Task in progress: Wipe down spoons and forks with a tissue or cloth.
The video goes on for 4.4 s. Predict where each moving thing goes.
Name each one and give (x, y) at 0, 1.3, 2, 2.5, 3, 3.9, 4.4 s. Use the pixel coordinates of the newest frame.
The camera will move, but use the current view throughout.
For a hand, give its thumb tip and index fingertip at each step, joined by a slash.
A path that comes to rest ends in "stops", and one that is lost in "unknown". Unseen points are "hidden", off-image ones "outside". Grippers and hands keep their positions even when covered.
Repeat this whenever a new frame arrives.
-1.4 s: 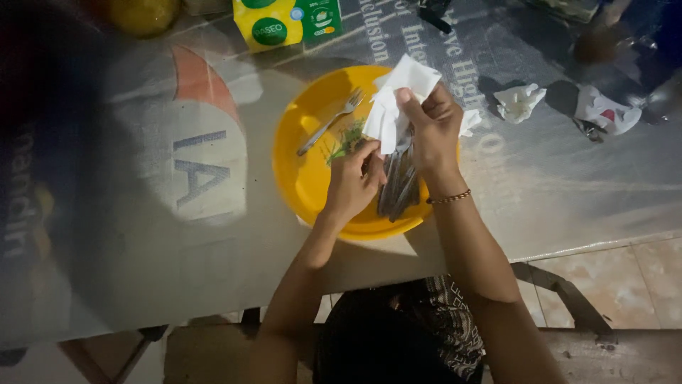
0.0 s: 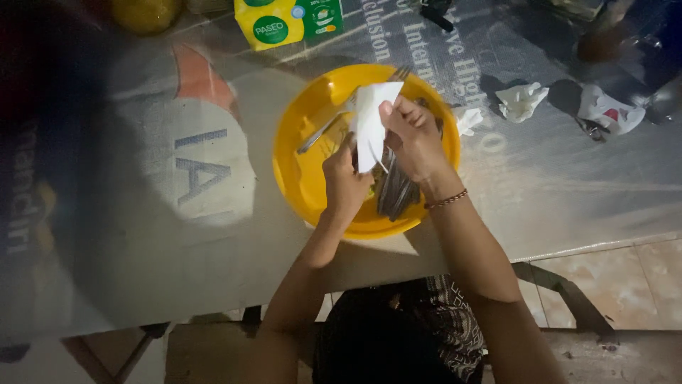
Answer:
white tissue: (372, 119) (359, 126) (339, 155) (338, 156) (336, 161) (490, 62) (485, 62)
metal fork: (384, 101) (381, 85) (302, 116) (307, 121) (274, 120) (303, 136) (323, 152)
left hand: (371, 147)/(369, 135) (355, 140)/(356, 133) (313, 125)/(317, 119) (318, 126)/(323, 120) (285, 126)/(287, 114) (310, 135)/(303, 134) (373, 150)/(364, 148)
right hand: (387, 116)/(379, 112) (369, 116)/(366, 125) (344, 145)/(352, 145) (344, 149)/(352, 143) (342, 151)/(348, 152) (494, 70)/(485, 49) (495, 65)/(479, 50)

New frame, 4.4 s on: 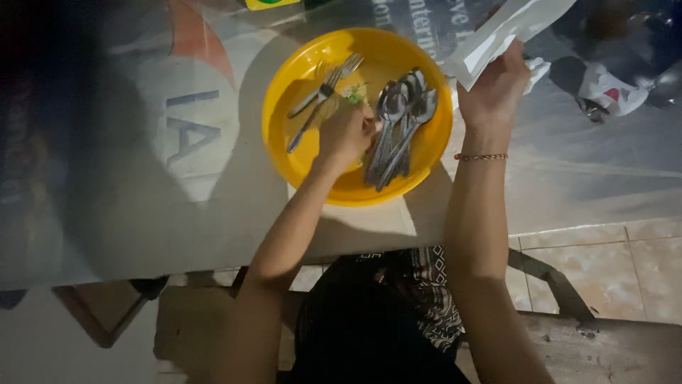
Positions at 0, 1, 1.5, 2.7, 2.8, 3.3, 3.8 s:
white tissue: (505, 34) (482, 39) (451, 46) (411, 68) (421, 67) (424, 66) (439, 59)
metal spoon: hidden (388, 133) (388, 132) (385, 106) (393, 112) (394, 112) (383, 91)
left hand: (378, 124)/(369, 122) (382, 127)/(379, 122) (384, 129)/(377, 129) (387, 118)/(384, 116) (387, 121)/(391, 121) (387, 126)/(395, 119) (379, 120)/(387, 107)
right hand: (516, 37)/(499, 20) (494, 41)/(487, 16) (472, 43)/(459, 25) (395, 83)/(400, 60) (407, 81)/(411, 68) (406, 77)/(409, 65) (428, 78)/(432, 70)

